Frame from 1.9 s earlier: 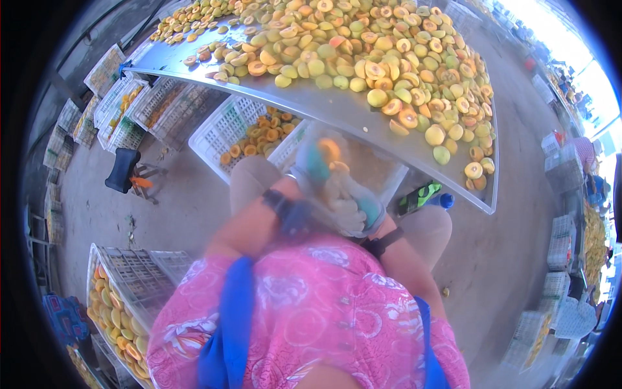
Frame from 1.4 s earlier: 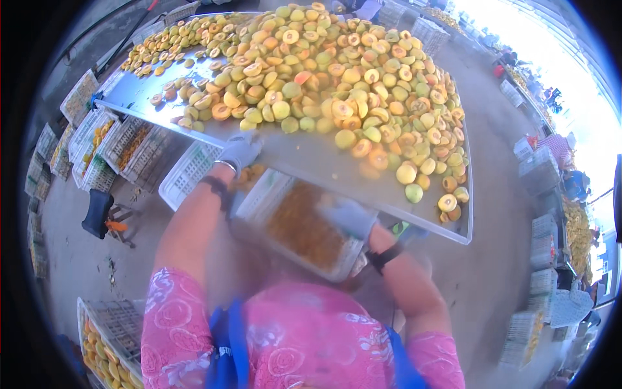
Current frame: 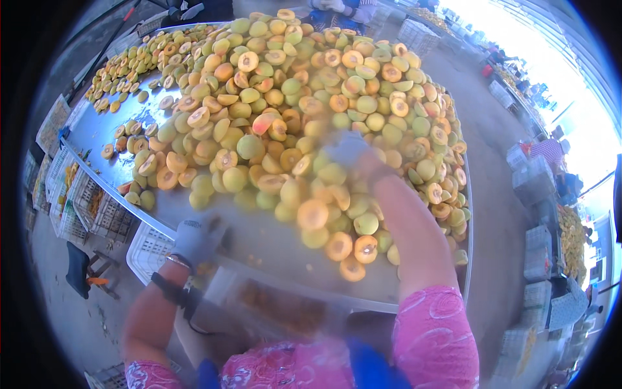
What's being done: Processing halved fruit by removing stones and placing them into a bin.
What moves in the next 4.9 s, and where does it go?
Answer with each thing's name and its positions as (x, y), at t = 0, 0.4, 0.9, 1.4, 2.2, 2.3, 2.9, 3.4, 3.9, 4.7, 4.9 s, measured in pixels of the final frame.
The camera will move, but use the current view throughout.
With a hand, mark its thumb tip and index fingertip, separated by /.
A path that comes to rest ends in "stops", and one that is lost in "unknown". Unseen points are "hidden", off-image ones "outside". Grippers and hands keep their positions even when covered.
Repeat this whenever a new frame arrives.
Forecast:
yellow peach half: (312, 214) (283, 263) (283, 263) (283, 263) (283, 263) (283, 263) (283, 263) (283, 263) (283, 263) (283, 263) (243, 238)
left hand: (221, 226)/(214, 222) (220, 224)/(215, 221) (218, 228)/(214, 224) (215, 227)/(212, 222) (231, 219)/(226, 215) (225, 222)/(219, 218) (225, 219)/(219, 218) (230, 220)/(222, 217) (234, 225)/(224, 217) (250, 231)/(240, 203) (243, 250)/(249, 222)
right hand: (329, 154)/(327, 142) (346, 168)/(346, 156) (387, 111)/(397, 102) (383, 152)/(382, 143) (402, 173)/(402, 162) (390, 179)/(388, 166) (368, 171)/(372, 162) (348, 156)/(353, 150) (356, 174)/(363, 163) (311, 313)/(319, 295) (291, 327)/(294, 317)

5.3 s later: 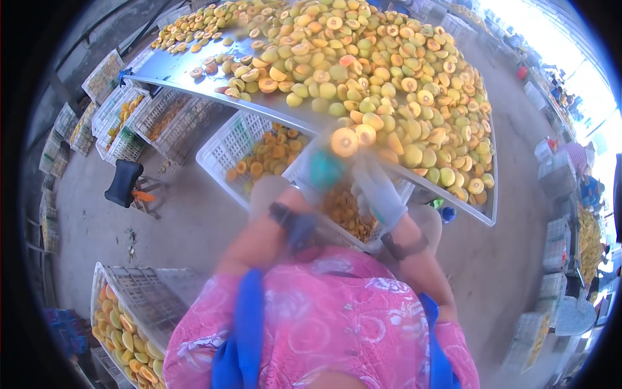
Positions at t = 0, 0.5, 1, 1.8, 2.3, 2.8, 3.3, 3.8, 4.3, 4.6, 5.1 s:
yellow peach half: (344, 142) (351, 153) (351, 159) (358, 166) (360, 180) (358, 188) (338, 162) hidden hidden hidden hidden
yellow peach half: (364, 135) (364, 135) (364, 135) (364, 135) (364, 135) (364, 135) (364, 135) (367, 133) (357, 143) (368, 161) (376, 176)
left hand: (343, 147)/(346, 129) (352, 152)/(357, 139) (356, 154)/(356, 148) (351, 144)/(364, 156) (358, 146)/(364, 170) (364, 163)/(366, 171) (327, 137)/(341, 143) (366, 139)/(355, 107) (353, 140)/(361, 133) (365, 166)/(368, 152) (366, 163)/(378, 161)
right hand: (358, 171)/(356, 174) (354, 183)/(357, 169) (352, 193)/(350, 171) (354, 188)/(347, 183) (356, 190)/(345, 200) (357, 201)/(351, 213) (378, 190)/(378, 201) (379, 183)/(371, 191) (380, 192)/(369, 199) (376, 196)/(374, 188) (374, 198)/(373, 186)

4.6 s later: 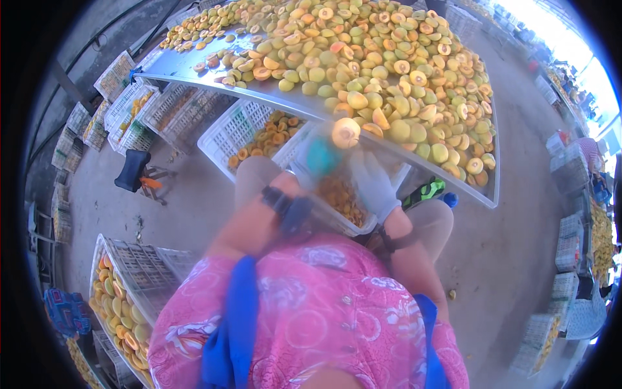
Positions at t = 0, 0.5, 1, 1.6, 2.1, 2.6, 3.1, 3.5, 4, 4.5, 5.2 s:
yellow peach half: (345, 132) (351, 144) (354, 155) (357, 149) (360, 159) (335, 151) hidden hidden hidden hidden hidden
yellow peach half: (372, 129) (372, 129) (372, 129) (372, 129) (372, 129) (372, 129) hidden hidden hidden (369, 150) (355, 158)
left hand: (346, 140)/(350, 127) (343, 134)/(358, 134) (355, 136)/(361, 143) (345, 128)/(357, 134) (360, 130)/(367, 155) (326, 129)/(338, 133) (327, 125)/(325, 113) (326, 101)/(322, 84) (303, 135)/(307, 120) (359, 136)/(373, 135) (344, 134)/(362, 146)
right hand: (357, 169)/(356, 162) (356, 172)/(355, 160) (346, 178)/(354, 176) (356, 166)/(346, 172) (353, 173)/(346, 178) (353, 179)/(348, 192) (351, 171)/(347, 180) (362, 168)/(352, 183) (361, 172)/(348, 187) (374, 177)/(367, 183) (354, 182)/(357, 173)

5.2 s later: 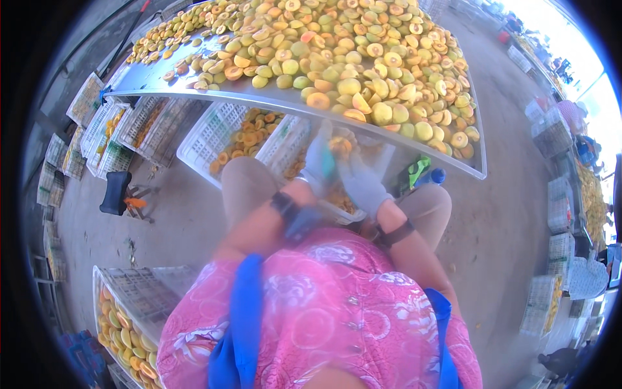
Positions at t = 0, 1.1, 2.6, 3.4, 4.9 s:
yellow peach half: (319, 101) (319, 101) (318, 102) (334, 129) (343, 140)
left hand: (326, 123)/(346, 132) (321, 124)/(335, 140) (320, 103)/(304, 89) (330, 129)/(332, 122) (331, 122)/(340, 131)
right hand: (342, 169)/(343, 161) (333, 161)/(328, 171) (342, 151)/(335, 161) (347, 150)/(339, 161) (343, 156)/(331, 170)

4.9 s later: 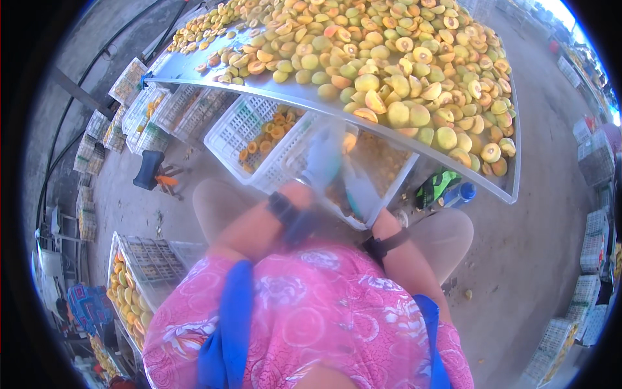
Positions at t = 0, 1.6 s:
left hand: (336, 122)/(349, 131) (302, 94)/(300, 85)

